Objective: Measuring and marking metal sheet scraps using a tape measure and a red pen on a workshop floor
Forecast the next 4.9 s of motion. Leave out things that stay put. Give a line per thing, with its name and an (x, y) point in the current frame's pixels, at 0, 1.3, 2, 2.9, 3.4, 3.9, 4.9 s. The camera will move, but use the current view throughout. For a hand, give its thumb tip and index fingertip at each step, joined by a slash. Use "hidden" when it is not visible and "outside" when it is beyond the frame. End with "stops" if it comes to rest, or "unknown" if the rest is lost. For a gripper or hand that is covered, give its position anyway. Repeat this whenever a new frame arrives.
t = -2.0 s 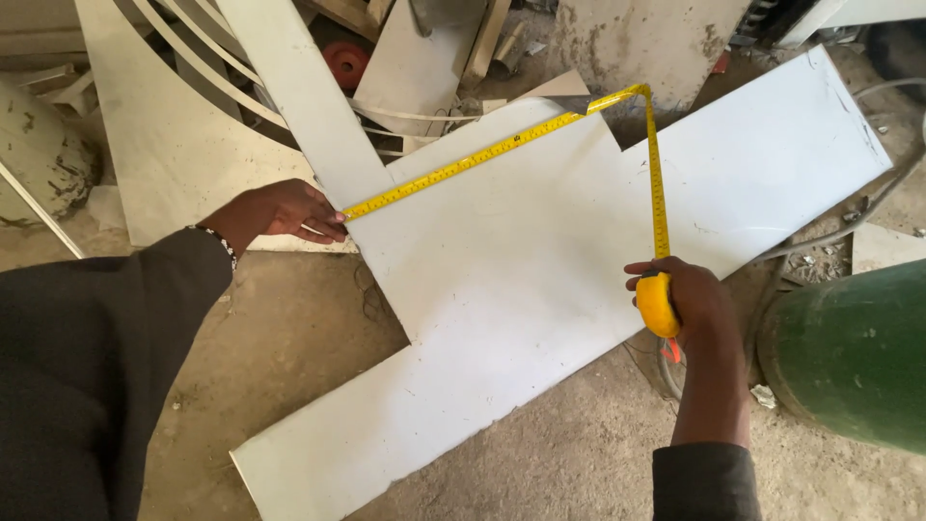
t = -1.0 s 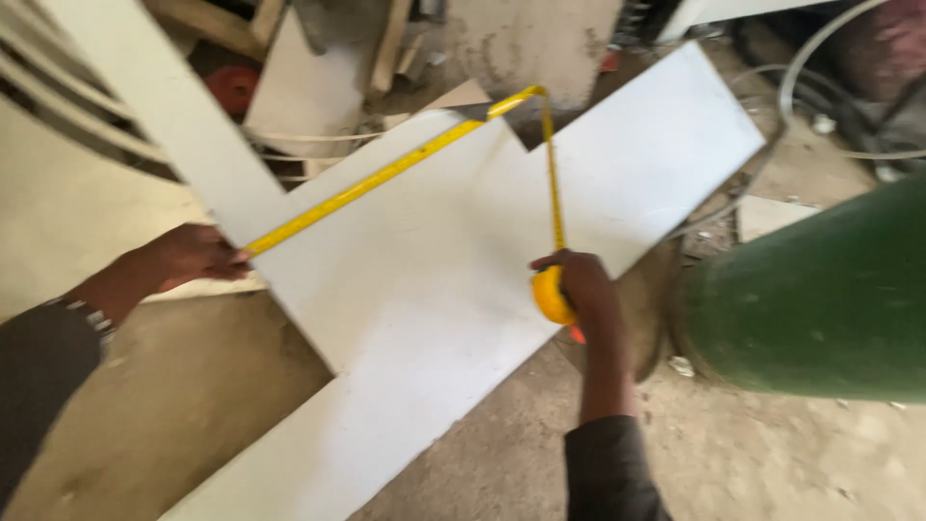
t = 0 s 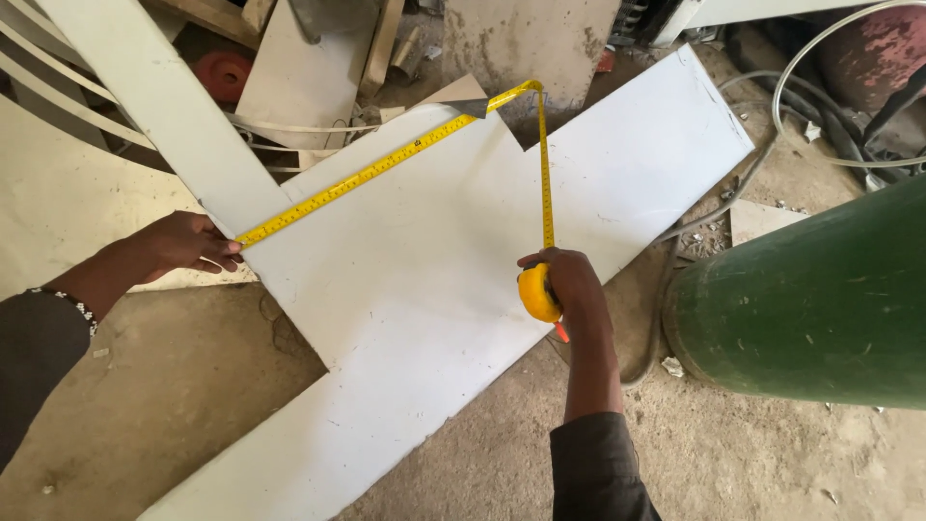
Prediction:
right hand: (552, 273)/(516, 264) (559, 268)/(526, 262) (549, 268)/(515, 264) (548, 286)/(518, 267) (529, 261)/(508, 265) (529, 260)/(508, 265) (540, 269)/(508, 269)

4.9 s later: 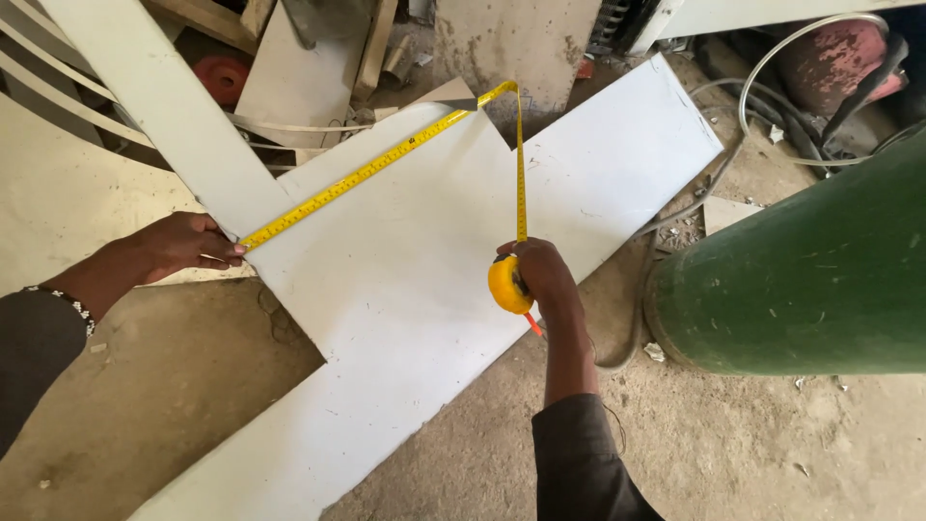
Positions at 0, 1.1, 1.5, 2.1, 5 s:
yellow tape measure: (509, 284) (501, 280) (498, 282) (540, 350) hidden
left hand: (243, 252)/(245, 242) (245, 254)/(241, 245) (246, 254)/(240, 246) (185, 158)/(171, 171) unknown
right hand: (527, 254)/(497, 256) (524, 253)/(496, 251) (520, 252)/(492, 254) (534, 287)/(499, 281) unknown

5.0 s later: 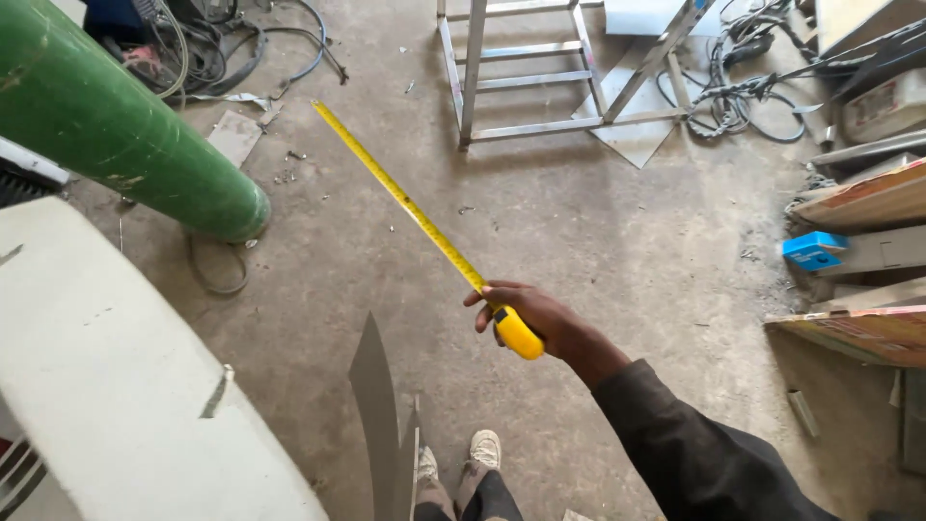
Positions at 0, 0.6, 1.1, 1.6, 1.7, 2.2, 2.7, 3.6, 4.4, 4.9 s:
yellow tape measure: (517, 333) (582, 284) (595, 259) (568, 160) (540, 102) outside outside outside outside outside
large white notched metal sheet with long strip: hidden hidden hidden (327, 252) (295, 204) outside outside outside outside outside
right hand: (483, 293)/(468, 300) (549, 240)/(529, 246) (562, 222)/(544, 232) (528, 125)/(509, 146) (501, 63)/(482, 91) outside outside outside outside outside

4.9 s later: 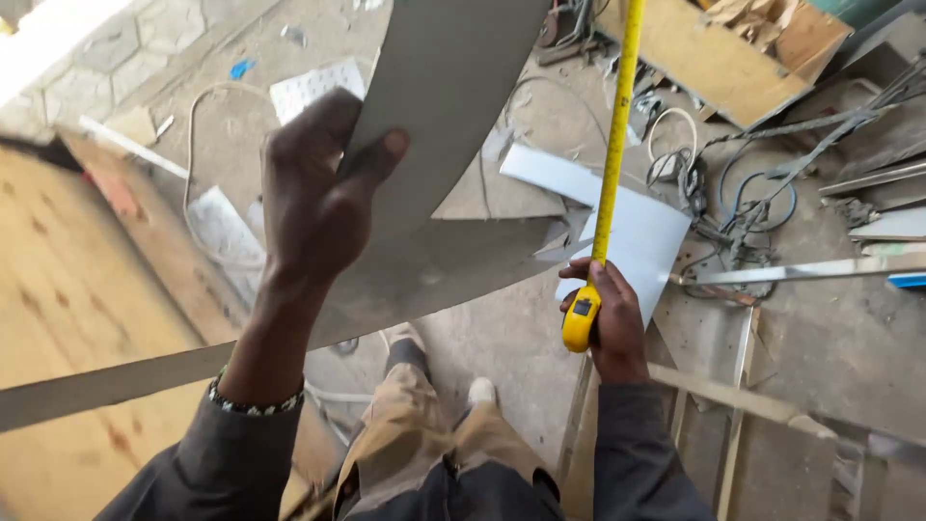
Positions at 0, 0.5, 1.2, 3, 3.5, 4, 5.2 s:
yellow tape measure: (580, 318) (473, 133) outside hidden outside outside (404, 129)
large white notched metal sheet with long strip: (405, 268) outside outside hidden outside outside (450, 102)
left hand: (395, 141)/(338, 169) outside outside (366, 44)/(371, 51) outside/(298, 10) (317, 4)/(320, 25) (391, 84)/(381, 98)
right hand: (595, 263)/(574, 265) (504, 105)/(503, 93) outside unknown

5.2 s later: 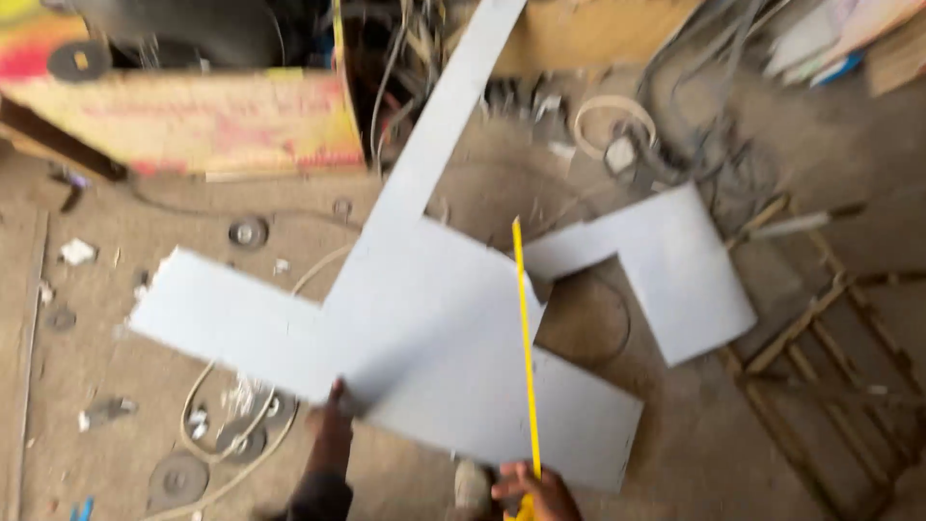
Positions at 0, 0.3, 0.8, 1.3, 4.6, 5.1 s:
yellow tape measure: (527, 508) (484, 512) (392, 452) (315, 518) (541, 464) outside
left hand: (337, 379)/(335, 399) (336, 397)/(333, 412) (307, 430)/(312, 423) (318, 435)/(332, 400) (562, 384)/(562, 407) (707, 469)/(696, 487)
right hand: (515, 468)/(496, 478) (475, 439)/(453, 459) (397, 385)/(374, 390) (320, 434)/(306, 441) outside outside/(653, 519)

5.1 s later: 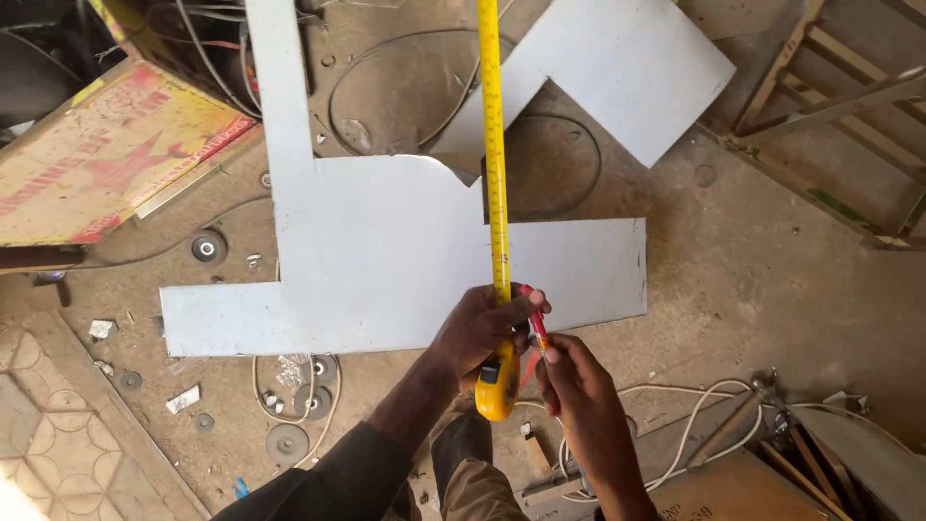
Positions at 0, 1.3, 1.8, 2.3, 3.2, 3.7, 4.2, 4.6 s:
yellow tape measure: (496, 382) (224, 274) (350, 255) (485, 200) (505, 175) stops
red pen: (537, 321) (346, 193) (329, 202) (454, 166) (494, 151) (502, 158) stops
left hand: (545, 295)/(544, 314) (230, 174)/(253, 201) (259, 179)/(272, 186) (275, 172)/(272, 176) (276, 171)/(276, 175) stops
right hand: (549, 352)/(530, 351) (330, 168)/(339, 179) (315, 231)/(335, 232) (455, 180)/(459, 185) (489, 168)/(502, 164) (498, 174)/(504, 170) stops

